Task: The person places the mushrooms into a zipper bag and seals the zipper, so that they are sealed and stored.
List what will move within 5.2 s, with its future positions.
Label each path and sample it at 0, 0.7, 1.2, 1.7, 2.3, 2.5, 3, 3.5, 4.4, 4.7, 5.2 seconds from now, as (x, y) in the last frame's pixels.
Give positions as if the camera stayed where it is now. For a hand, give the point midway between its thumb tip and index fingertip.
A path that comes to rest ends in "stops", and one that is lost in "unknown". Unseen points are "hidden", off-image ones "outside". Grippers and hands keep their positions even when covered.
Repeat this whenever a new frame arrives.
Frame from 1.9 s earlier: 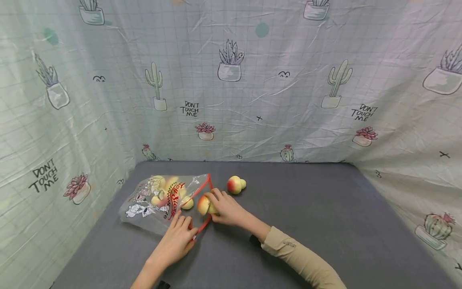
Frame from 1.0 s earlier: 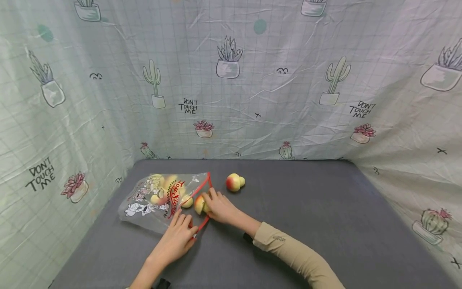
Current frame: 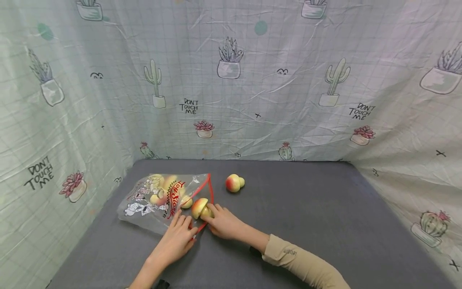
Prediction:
yellow and red toy mushroom: (201, 209) (201, 201) (201, 200) (202, 200) (202, 199) (201, 198) (198, 195) (193, 194) stops
right hand: (203, 222) (202, 214) (204, 215) (208, 217) (207, 213) (207, 212) (204, 211) (201, 208) stops

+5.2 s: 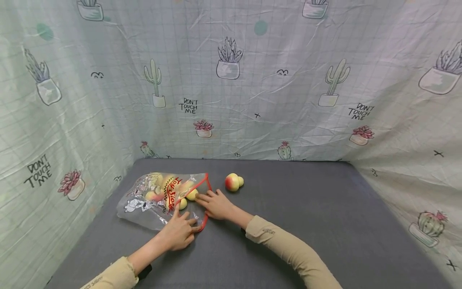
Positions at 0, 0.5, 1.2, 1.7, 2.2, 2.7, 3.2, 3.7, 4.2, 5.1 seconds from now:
right hand: (198, 207) (196, 207) (195, 207) (197, 209) (204, 206) (213, 202) (224, 200) (233, 192) (238, 185) (232, 184)

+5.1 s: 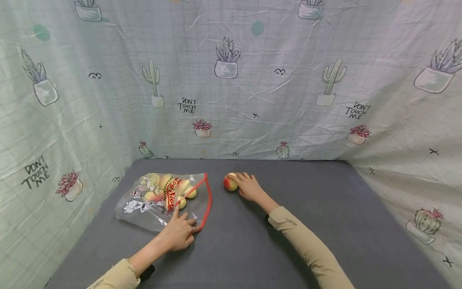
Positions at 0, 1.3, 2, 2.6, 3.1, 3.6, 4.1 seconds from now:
yellow and red toy mushroom: (232, 181) (231, 184) (231, 184) (228, 187) (225, 190) (220, 193) (216, 196)
right hand: (231, 183) (231, 184) (231, 184) (229, 188) (226, 190) (221, 193) (217, 197)

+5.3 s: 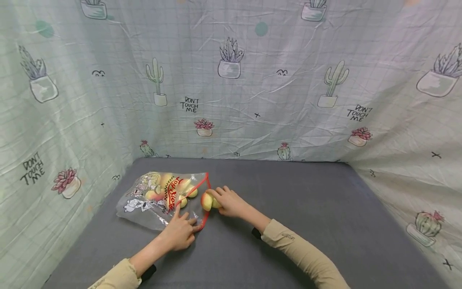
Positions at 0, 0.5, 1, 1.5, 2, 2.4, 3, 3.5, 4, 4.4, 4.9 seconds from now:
yellow and red toy mushroom: (210, 201) (204, 204) (200, 203) (197, 204) (196, 204) (192, 204) (189, 203) stops
right hand: (211, 201) (204, 204) (200, 203) (202, 208) (204, 214) (202, 214) (197, 213) stops

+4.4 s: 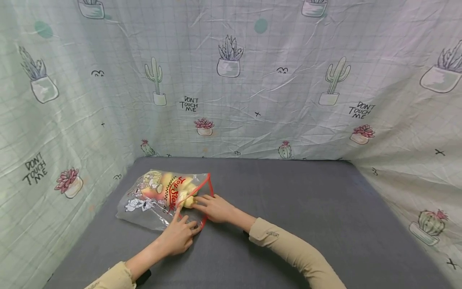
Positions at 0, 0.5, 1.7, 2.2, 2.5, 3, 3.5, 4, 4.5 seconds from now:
left hand: (196, 234) (196, 235) (194, 233) (191, 230) (191, 232) (191, 233) (193, 230) (191, 226) (180, 236)
right hand: (195, 211) (195, 211) (190, 211) (189, 211) (190, 211) (195, 213) (201, 210) (196, 220) (190, 226)

